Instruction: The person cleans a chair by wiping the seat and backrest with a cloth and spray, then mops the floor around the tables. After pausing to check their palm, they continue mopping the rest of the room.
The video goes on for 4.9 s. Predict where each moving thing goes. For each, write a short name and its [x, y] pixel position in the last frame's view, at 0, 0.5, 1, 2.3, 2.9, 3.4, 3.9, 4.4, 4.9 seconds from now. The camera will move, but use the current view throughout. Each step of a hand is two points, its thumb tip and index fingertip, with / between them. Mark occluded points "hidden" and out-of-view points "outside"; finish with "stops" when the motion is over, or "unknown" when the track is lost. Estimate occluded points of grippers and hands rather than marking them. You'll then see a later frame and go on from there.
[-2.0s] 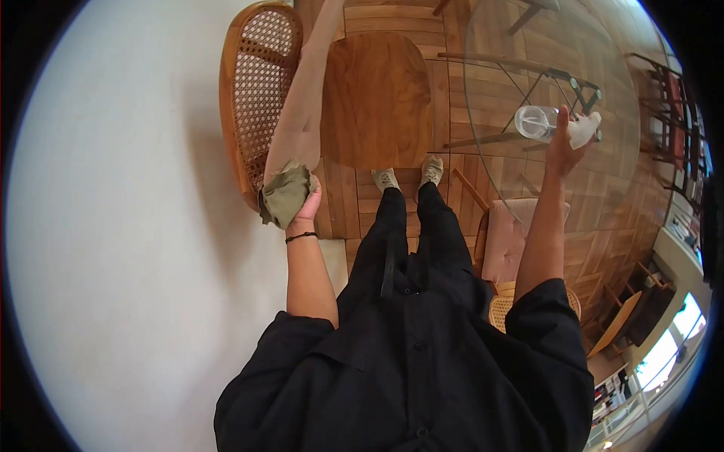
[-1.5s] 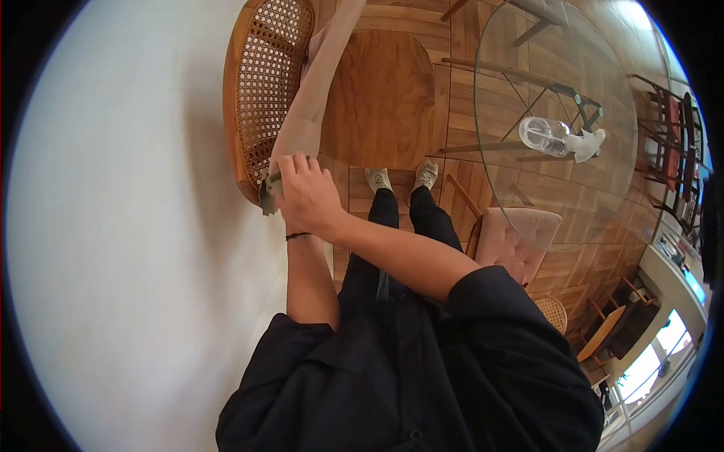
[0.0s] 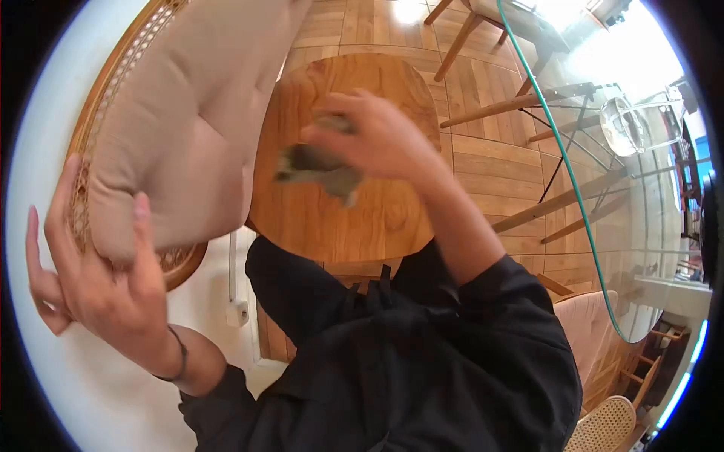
olive green cloth: [322, 164] [394, 183] [391, 190] [345, 174] [282, 196] [408, 84] [272, 137] [309, 70] [267, 172]
pink tufted seat cushion: [192, 119] [172, 136] [164, 143] [163, 142] [153, 151] [161, 153] [159, 146] [154, 149] [138, 153]
left hand: [132, 197]/[100, 195] [99, 204]/[77, 186] [99, 210]/[91, 195] [100, 214]/[96, 204] [103, 215]/[99, 205] [99, 216]/[93, 209] [101, 217]/[92, 215] [99, 220]/[91, 214] [106, 213]/[94, 211]
right hand: [312, 133]/[331, 119] [406, 217]/[419, 181] [403, 236]/[406, 205] [353, 213]/[342, 183] [292, 246]/[275, 221] [383, 75]/[389, 59] [269, 184]/[258, 158] [291, 93]/[291, 73] [274, 224]/[258, 202]

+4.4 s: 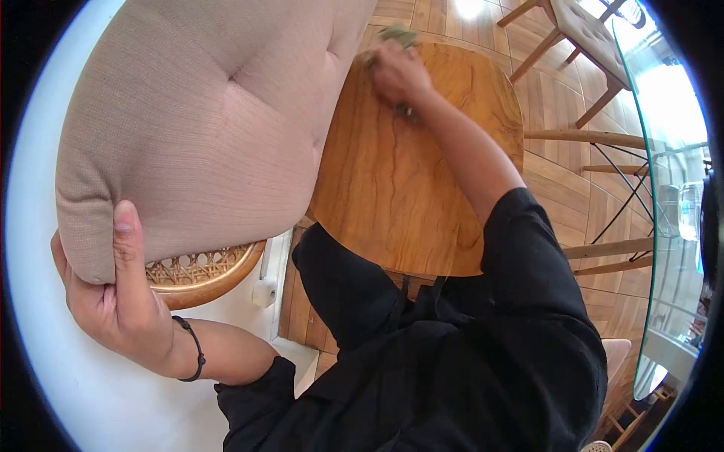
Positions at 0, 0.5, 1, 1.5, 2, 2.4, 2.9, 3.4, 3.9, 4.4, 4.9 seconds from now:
olive green cloth: [396, 51] [338, 157] [482, 95] [518, 180] [514, 114] [408, 60] [467, 74] [515, 186] [458, 300] [472, 247] [362, 220]
pink tufted seat cushion: [215, 113] [241, 100] [240, 90] [233, 88] [228, 99] [234, 101] [227, 98] [233, 87] [234, 77] [242, 76] [242, 77]
left hand: [119, 213]/[108, 198] [130, 206]/[112, 199] [126, 203]/[109, 188] [121, 208]/[110, 190] [125, 214]/[108, 200] [125, 211]/[107, 201] [123, 201]/[113, 196] [124, 198]/[114, 193] [125, 201]/[114, 187] [128, 206]/[115, 186] [132, 206]/[114, 186]
right hand: [373, 72]/[374, 50] [336, 217]/[321, 188] [478, 125]/[469, 102] [515, 192]/[527, 173] [511, 88]/[514, 86] [359, 58]/[361, 55] [462, 44]/[474, 47] [516, 158]/[524, 165] [476, 276]/[479, 280] [451, 274]/[450, 259] [324, 233]/[323, 206]

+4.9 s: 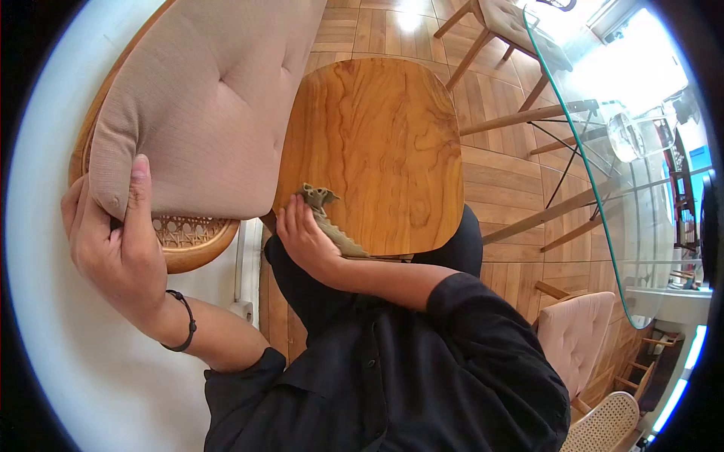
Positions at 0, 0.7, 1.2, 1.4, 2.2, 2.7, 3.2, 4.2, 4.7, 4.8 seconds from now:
clear spray bottle: [640, 133] [640, 133] [640, 133] [640, 133] [640, 133] [640, 133] [640, 133] [311, 205] [356, 64] [321, 109]
olive green cloth: [322, 217] [330, 217] [423, 214] [470, 170] [478, 268] [419, 279] [421, 291] [376, 313] [361, 314] [369, 306]
pink tufted seat cushion: [210, 99] [212, 93] [208, 91] [208, 89] [372, 147] stops
left hand: [141, 167]/[124, 158] [142, 163]/[128, 163] [139, 160]/[127, 161] [140, 159]/[129, 160] [475, 309]/[467, 212] [426, 288]/[435, 257] [417, 305]/[436, 272] [385, 327]/[383, 303] [374, 320]/[368, 295] [380, 315]/[376, 289]
right hand: [290, 234]/[286, 208] [329, 255]/[316, 232] [438, 239]/[431, 228] [489, 193]/[485, 180] [486, 287]/[501, 232] unknown

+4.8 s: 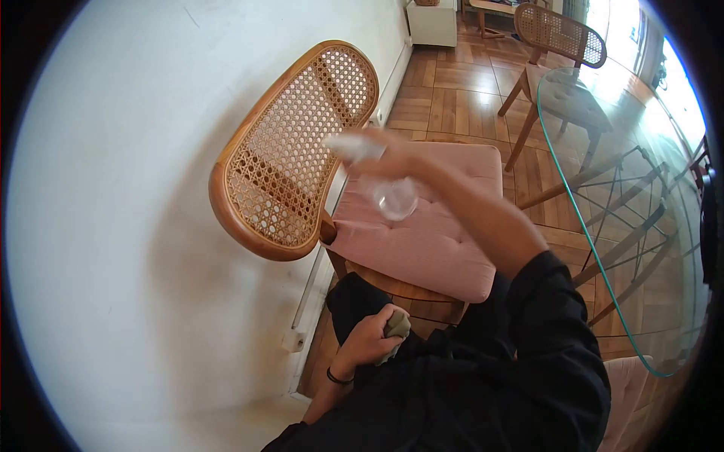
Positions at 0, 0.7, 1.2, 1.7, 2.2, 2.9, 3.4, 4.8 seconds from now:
clear spray bottle: [382, 180] [398, 221] [483, 168] [671, 283] [667, 262] stops
olive green cloth: [396, 329] [416, 320] [422, 322] [440, 305] [439, 303] [361, 153] [237, 128] [285, 92]
left hand: [403, 338]/[404, 316] [419, 330]/[424, 310] [425, 333]/[431, 313] [443, 319]/[452, 297] [444, 317]/[454, 288] [221, 239]/[186, 226] [206, 220]/[231, 194] [211, 226]/[233, 201]
right hand: [343, 172]/[337, 147] [371, 223]/[349, 196] [469, 130]/[480, 123] unknown

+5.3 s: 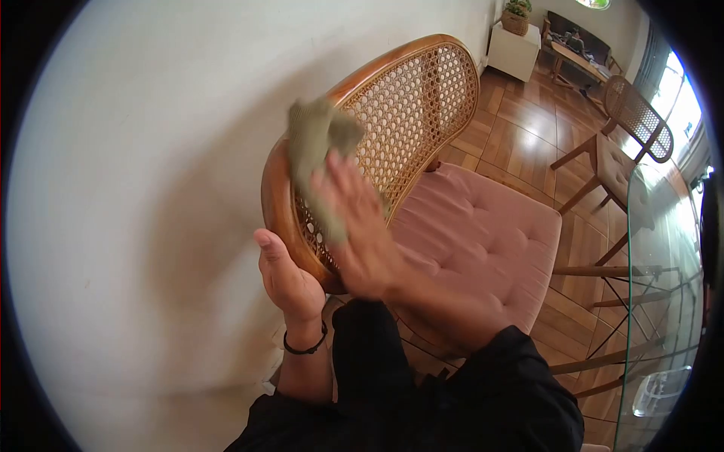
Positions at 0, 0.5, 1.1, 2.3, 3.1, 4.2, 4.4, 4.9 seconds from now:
olive green cloth: [319, 149] [483, 93] [415, 198] [365, 153] [414, 196] [462, 127] [404, 147] [396, 104]
left hand: [249, 235]/[280, 197] [247, 237]/[279, 201] [255, 235]/[292, 196] [257, 234]/[297, 199] [255, 247]/[274, 216] [255, 251]/[276, 221] [253, 253]/[279, 221] [254, 249]/[288, 217]
right hand: [328, 235]/[315, 173] [470, 99]/[488, 96] [396, 212]/[388, 198] [336, 182]/[365, 151] [418, 191]/[395, 191] [442, 126]/[464, 124] [390, 187]/[407, 154] [384, 125]/[404, 96]

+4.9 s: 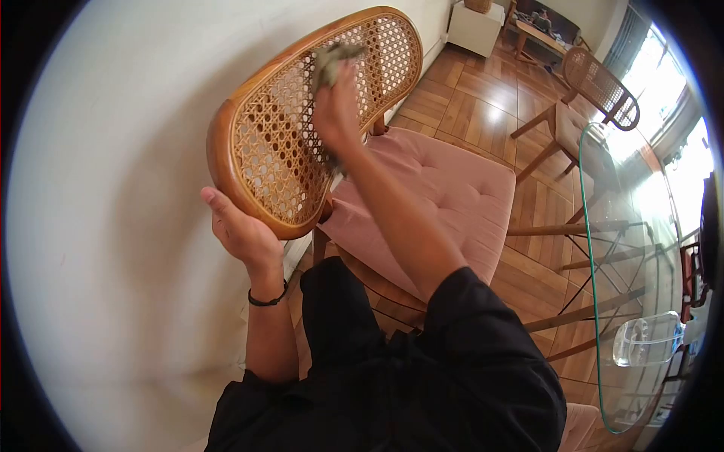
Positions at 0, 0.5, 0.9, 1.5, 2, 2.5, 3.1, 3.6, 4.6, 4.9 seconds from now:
olive green cloth: [333, 68] [279, 119] [306, 258] [433, 267] hidden hidden hidden hidden hidden hidden
left hand: [199, 194]/[232, 171] [199, 194]/[232, 176] [194, 200]/[216, 187] [203, 191]/[239, 198] unknown
right hand: [322, 87]/[341, 61] [284, 182]/[281, 128] [326, 297]/[316, 261] [442, 278]/[437, 284] unknown

